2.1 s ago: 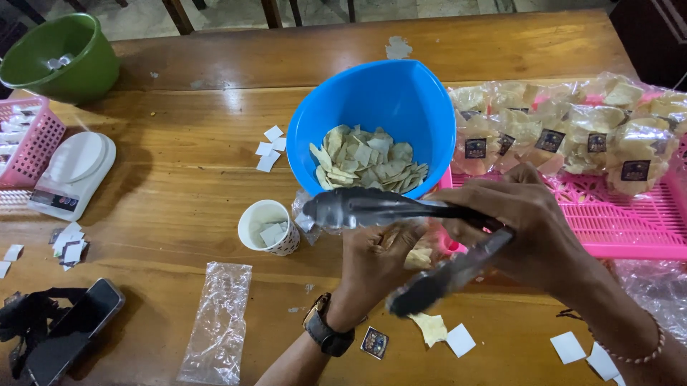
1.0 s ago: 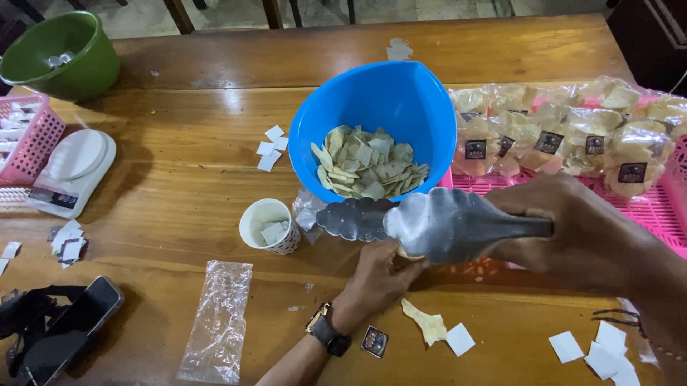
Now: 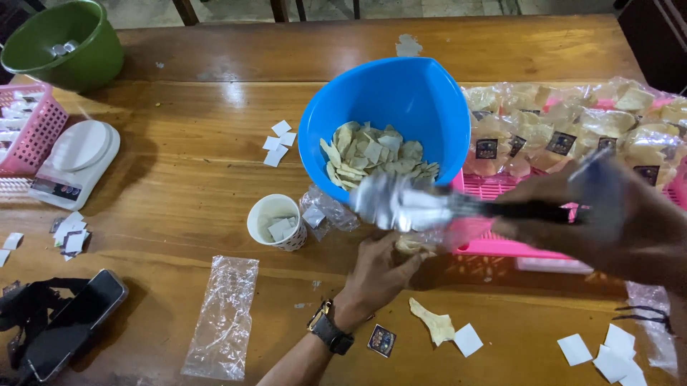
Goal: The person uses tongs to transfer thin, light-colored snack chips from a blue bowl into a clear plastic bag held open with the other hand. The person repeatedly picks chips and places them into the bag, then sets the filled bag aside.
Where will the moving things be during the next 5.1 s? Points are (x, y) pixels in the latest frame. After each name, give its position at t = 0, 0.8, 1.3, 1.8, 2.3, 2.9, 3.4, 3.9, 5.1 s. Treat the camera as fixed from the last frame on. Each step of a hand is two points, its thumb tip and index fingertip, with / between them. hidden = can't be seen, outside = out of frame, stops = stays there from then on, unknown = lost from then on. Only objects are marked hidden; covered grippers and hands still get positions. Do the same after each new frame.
metal tongs: (505, 206) (595, 148) (603, 204) (589, 220) (572, 232) (544, 233) (541, 227) (540, 208) (506, 217)
clear plastic bag with chips: (424, 240) (437, 230) (440, 237) (437, 236) (440, 244) (444, 249) (464, 244) hidden (434, 263)
left hand: (426, 258)/(425, 246) (421, 252)/(421, 238) (420, 251)/(417, 237) (423, 251)/(417, 237) (418, 254)/(415, 239) (435, 281)/(422, 227) (469, 255)/(470, 218) (503, 243)/(504, 200) (452, 211)/(447, 215)
right hand: (506, 230)/(492, 218) (635, 185)/(639, 131) (643, 200)/(640, 195) (652, 224)/(653, 218) (606, 258)/(604, 223) (560, 254)/(576, 209) (606, 206)/(591, 201) (545, 233)/(550, 173) (553, 248)/(525, 198)

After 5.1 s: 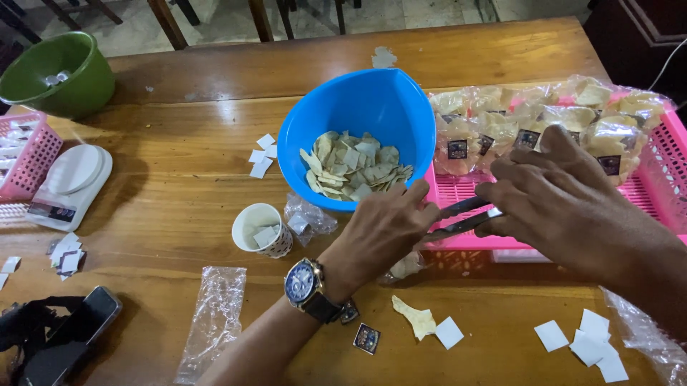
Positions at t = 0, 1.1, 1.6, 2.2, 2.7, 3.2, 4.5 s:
metal tongs: (472, 212) (469, 200) (465, 210) (462, 213) (460, 213) (474, 216) (408, 133)
clear plastic bag with chips: (408, 261) hidden (429, 243) (419, 242) (421, 236) (424, 231) (412, 224)
left hand: (422, 210)/(417, 214) (420, 232)/(434, 238) (438, 274)/(418, 238) (413, 275)/(404, 221) (397, 248)/(405, 230) (397, 240)/(395, 235) (402, 243)/(400, 222)
right hand: (519, 239)/(487, 194) (520, 186)/(488, 178) (527, 189)/(484, 202) (504, 213)/(456, 188) (505, 192)/(486, 179) (534, 198)/(518, 188) (430, 151)/(429, 104)

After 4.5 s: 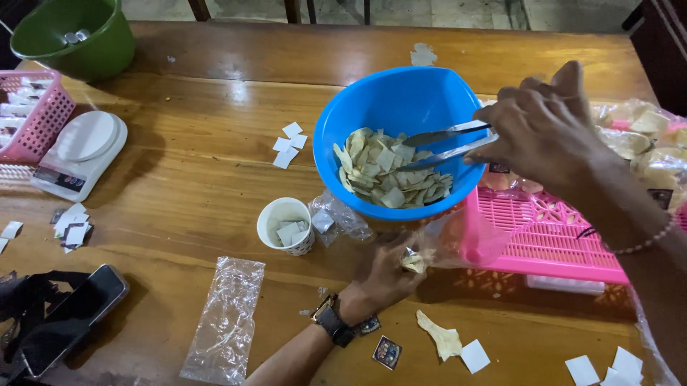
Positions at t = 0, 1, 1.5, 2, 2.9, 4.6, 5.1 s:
metal tongs: (456, 143) (538, 176) (578, 192) (576, 162) (428, 147) (559, 200) (549, 130)
clear plastic bag with chips: (449, 241) (429, 233) (428, 235) (431, 235) (443, 239) (437, 240) (451, 245)
left hand: (435, 260)/(437, 238) (430, 252)/(423, 246) (427, 256)/(427, 244) (432, 264)/(434, 240) (439, 267)/(440, 227) (436, 267)/(439, 239) (437, 266)/(440, 236)

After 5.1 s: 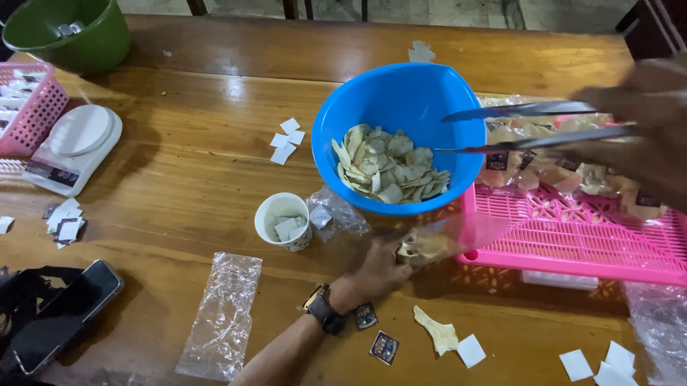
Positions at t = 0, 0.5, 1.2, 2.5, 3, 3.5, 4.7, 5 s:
metal tongs: (542, 125) (468, 121) (472, 126) (566, 112) (587, 154) (589, 171) (585, 186) (576, 189)
clear plastic bag with chips: (445, 239) (453, 243) (446, 240) (424, 226) (424, 225) (430, 229) (433, 235) (431, 240)
left hand: (431, 259)/(435, 230) (430, 265)/(434, 241) (429, 264)/(434, 241) (430, 251)/(430, 225) (447, 255)/(432, 243) (437, 259)/(439, 234) (412, 252)/(428, 216) (408, 253)/(426, 224)
right hand: (557, 153)/(564, 117) (487, 145)/(485, 91) (475, 133)/(495, 108) (585, 129)/(586, 115) (678, 144)/(673, 156) (632, 192)/(629, 175) (656, 164)/(650, 152) unknown

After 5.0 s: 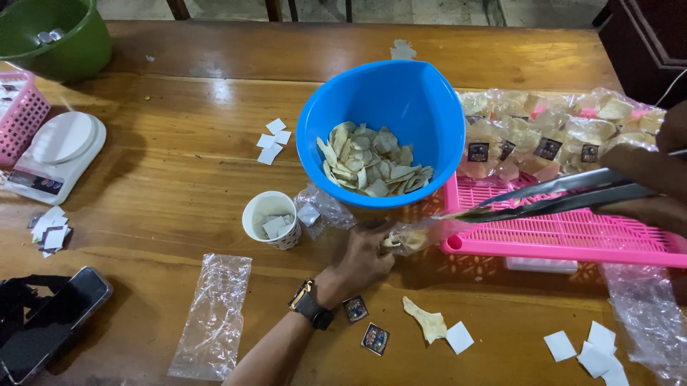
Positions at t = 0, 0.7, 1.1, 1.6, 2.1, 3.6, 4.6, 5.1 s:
metal tongs: (558, 180) (516, 193) (503, 184) (537, 163) (506, 96) (422, 129) (550, 120) (545, 153)
clear plastic bag with chips: (419, 234) (421, 231) (416, 219) (420, 208) (421, 213) (434, 221) (419, 214) (416, 215)
left hand: (396, 248)/(413, 218) (422, 257)/(427, 239) (427, 246)/(427, 218) (416, 238)/(415, 206) (421, 245)/(419, 207) (420, 250)/(422, 215) (422, 243)/(423, 212) (431, 241)/(424, 225)

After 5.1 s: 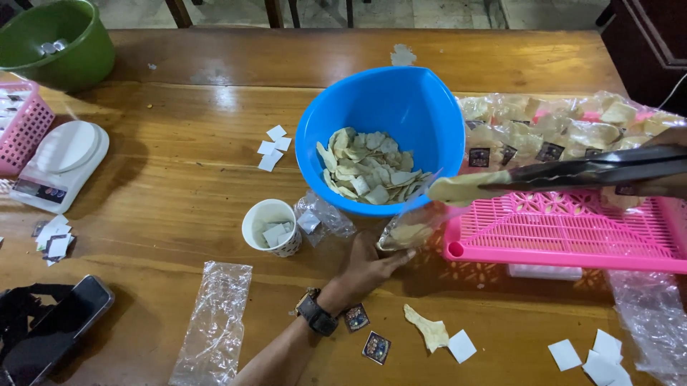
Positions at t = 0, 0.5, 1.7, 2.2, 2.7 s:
metal tongs: (545, 159) (539, 200) (472, 164) (431, 183) (431, 178)
left hand: (429, 250)/(422, 233) (419, 259)/(421, 225) (418, 253)/(418, 224) (422, 254)/(424, 228) (420, 251)/(421, 214)

